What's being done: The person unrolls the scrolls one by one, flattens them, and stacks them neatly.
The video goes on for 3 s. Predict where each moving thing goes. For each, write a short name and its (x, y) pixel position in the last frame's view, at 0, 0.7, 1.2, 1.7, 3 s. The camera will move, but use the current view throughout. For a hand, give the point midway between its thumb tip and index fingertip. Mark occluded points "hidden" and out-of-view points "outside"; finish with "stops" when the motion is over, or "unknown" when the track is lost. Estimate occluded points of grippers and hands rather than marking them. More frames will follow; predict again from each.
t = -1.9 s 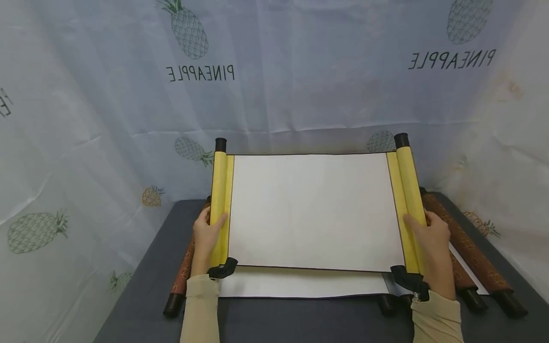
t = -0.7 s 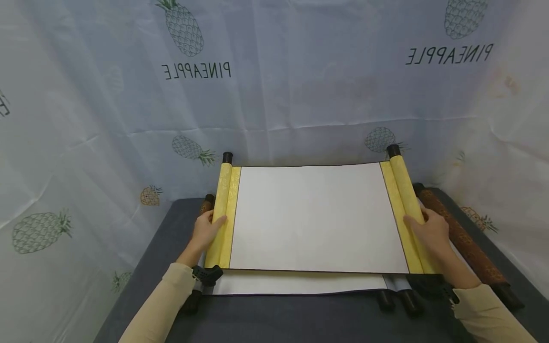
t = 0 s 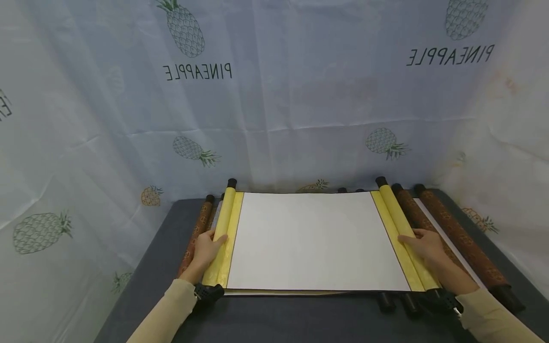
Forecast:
left hand: (219, 235) (221, 239) (226, 240) (226, 239) (237, 237)
right hand: (411, 236) (412, 239) (414, 239) (412, 239) (424, 237)

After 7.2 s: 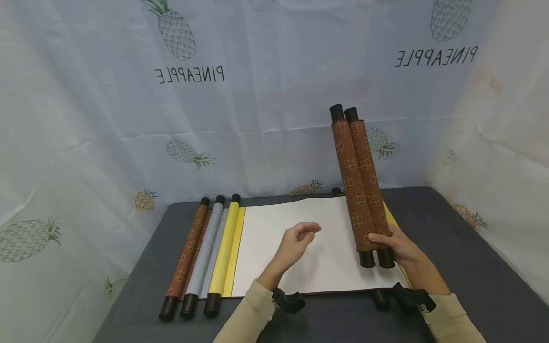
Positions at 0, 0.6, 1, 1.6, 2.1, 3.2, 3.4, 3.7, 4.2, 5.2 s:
brown patterned scroll: (361, 185) (316, 177) (293, 177) (295, 178) (298, 181) (296, 181) (296, 183) (298, 182) (299, 181) (301, 178)
left hand: (318, 232) (304, 213) (297, 211) (295, 211) (294, 209) (277, 206) (282, 207) (287, 208) (283, 209) (276, 205)
right hand: (366, 229) (317, 223) (295, 223) (298, 224) (305, 220) (316, 216) (313, 218) (311, 220) (316, 218) (326, 212)

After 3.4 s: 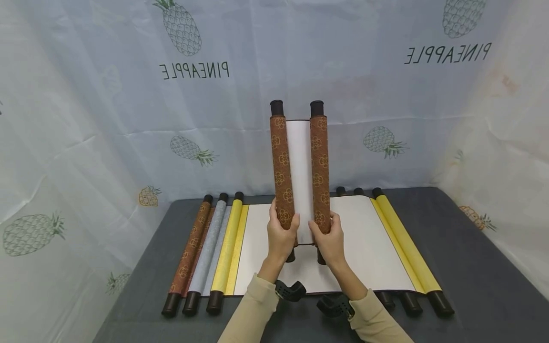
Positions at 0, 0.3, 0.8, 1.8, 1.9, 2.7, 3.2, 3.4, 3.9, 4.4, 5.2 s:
left hand: (286, 206) (291, 207) (288, 208) (281, 204) (280, 205) (284, 208) (280, 209) (279, 208) (275, 206) (270, 206) (264, 205)
right hand: (318, 217) (316, 220) (321, 218) (331, 211) (332, 212) (328, 216) (333, 215) (336, 214) (342, 214) (342, 212) (346, 211)

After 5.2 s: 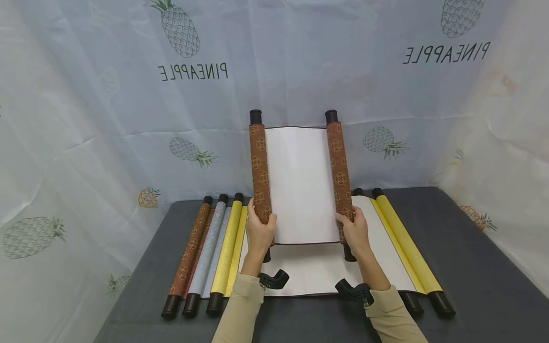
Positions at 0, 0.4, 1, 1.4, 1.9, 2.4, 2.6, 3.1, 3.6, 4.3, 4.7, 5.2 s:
right hand: (345, 211) (342, 211) (348, 211) (350, 210) (351, 210) (357, 209) (357, 210) (351, 212) (356, 211) (361, 211) (364, 209) (367, 210)

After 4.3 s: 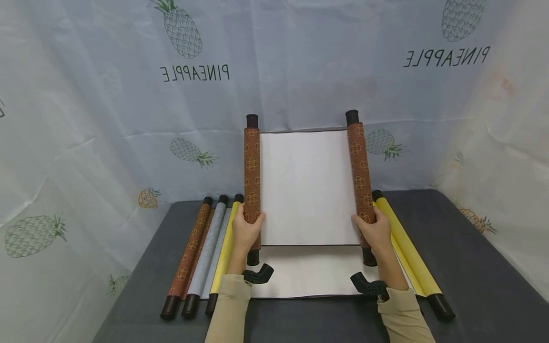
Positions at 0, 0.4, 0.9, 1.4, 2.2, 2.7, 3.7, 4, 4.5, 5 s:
left hand: (256, 209) (254, 209) (252, 208) (247, 206) (255, 209) (249, 207) stops
right hand: (361, 213) (365, 210) (367, 212) (368, 211) (365, 213) (368, 212) (371, 213) (374, 215) stops

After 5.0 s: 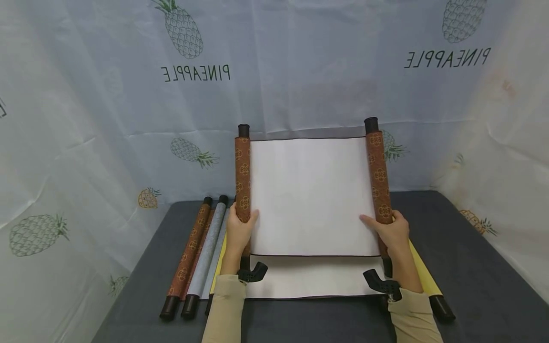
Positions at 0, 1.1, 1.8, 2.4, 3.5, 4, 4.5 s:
left hand: (246, 207) (242, 209) (237, 210) (234, 210) (236, 212) (231, 210) (229, 209)
right hand: (378, 216) (384, 215) (388, 212) (391, 215) (396, 217) (396, 218) (405, 215)

